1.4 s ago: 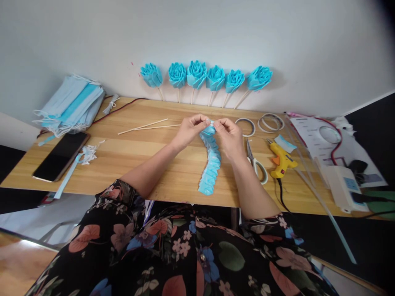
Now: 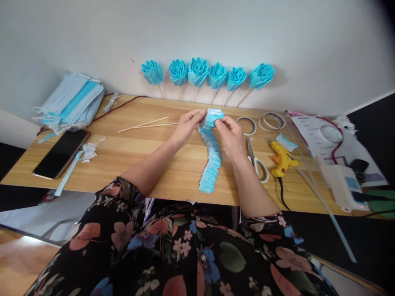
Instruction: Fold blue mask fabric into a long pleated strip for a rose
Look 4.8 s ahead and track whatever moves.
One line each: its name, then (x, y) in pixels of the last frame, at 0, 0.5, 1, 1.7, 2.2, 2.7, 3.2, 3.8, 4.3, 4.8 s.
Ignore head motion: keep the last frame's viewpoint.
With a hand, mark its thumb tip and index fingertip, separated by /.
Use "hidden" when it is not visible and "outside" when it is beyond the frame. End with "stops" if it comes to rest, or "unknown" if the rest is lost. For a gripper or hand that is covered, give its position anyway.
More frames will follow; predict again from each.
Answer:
pleated blue mask fabric strip: (213, 152) (214, 151) (214, 148) (214, 139) (221, 148) (206, 143) (206, 152) (206, 154) stops
left hand: (207, 109)/(207, 120) (210, 114)/(209, 119) (200, 110)/(201, 122) (212, 122)/(226, 129) (215, 121)/(234, 139) unknown
right hand: (215, 119)/(214, 124) (220, 117)/(217, 121) (229, 113)/(224, 119) (265, 103)/(257, 108) (253, 104)/(244, 115) (233, 99)/(231, 107) (219, 115)/(215, 119) (215, 117)/(216, 124) (224, 113)/(216, 120) (223, 115)/(214, 122)

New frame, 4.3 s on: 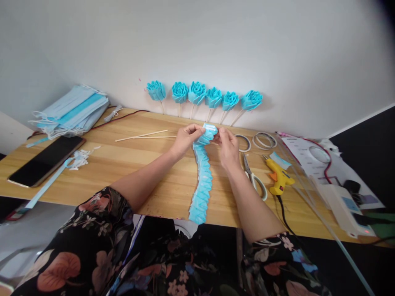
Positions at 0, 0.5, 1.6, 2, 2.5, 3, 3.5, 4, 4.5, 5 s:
right hand: (221, 127)/(213, 134) (219, 129)/(211, 136) (214, 130)/(212, 136) (214, 130)/(211, 137) (217, 129)/(215, 137) (213, 131)/(210, 135) stops

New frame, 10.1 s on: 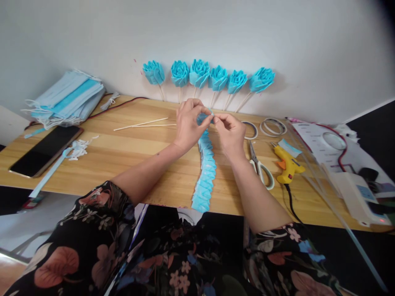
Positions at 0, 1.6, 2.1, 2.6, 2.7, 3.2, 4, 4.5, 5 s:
pleated blue mask fabric strip: (207, 161) (206, 149) (207, 156) stops
left hand: (212, 116)/(208, 115) (101, 124)/(89, 125) (210, 103)/(210, 103) (210, 104)/(206, 111) (211, 105)/(207, 112) (212, 107)/(211, 112) (212, 111)/(212, 115) (210, 111)/(211, 115) (215, 108)/(209, 113)
right hand: (214, 118)/(211, 118) (223, 112)/(222, 114) (221, 112)/(219, 110) (223, 111)/(216, 114) (220, 113)/(216, 115) stops

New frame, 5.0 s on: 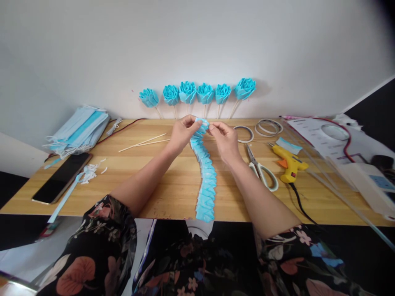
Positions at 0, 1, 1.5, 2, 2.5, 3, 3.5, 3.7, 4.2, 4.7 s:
pleated blue mask fabric strip: (207, 167) (207, 167) (207, 168) (207, 169) (207, 169) (207, 167) (204, 162) stops
right hand: (209, 125)/(207, 127) (208, 125)/(208, 129) (209, 125)/(207, 127) (207, 127)/(205, 127) (207, 127)/(205, 127) (212, 125)/(210, 127) (214, 124)/(213, 126) (213, 124)/(213, 126) (214, 123)/(214, 125) (216, 124)/(215, 124)

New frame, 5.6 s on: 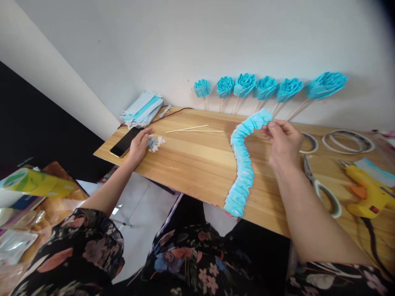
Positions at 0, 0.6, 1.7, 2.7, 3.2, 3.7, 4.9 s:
pair of thin wooden skewers: (189, 130) (189, 130) (204, 125) (199, 119) (208, 120) (205, 121) (205, 121)
left hand: (149, 134)/(152, 128) (162, 145)/(164, 145) (200, 124)/(202, 125) (181, 120)/(181, 123) (197, 118)/(195, 120) (190, 120)/(191, 120) (191, 119)/(191, 115)

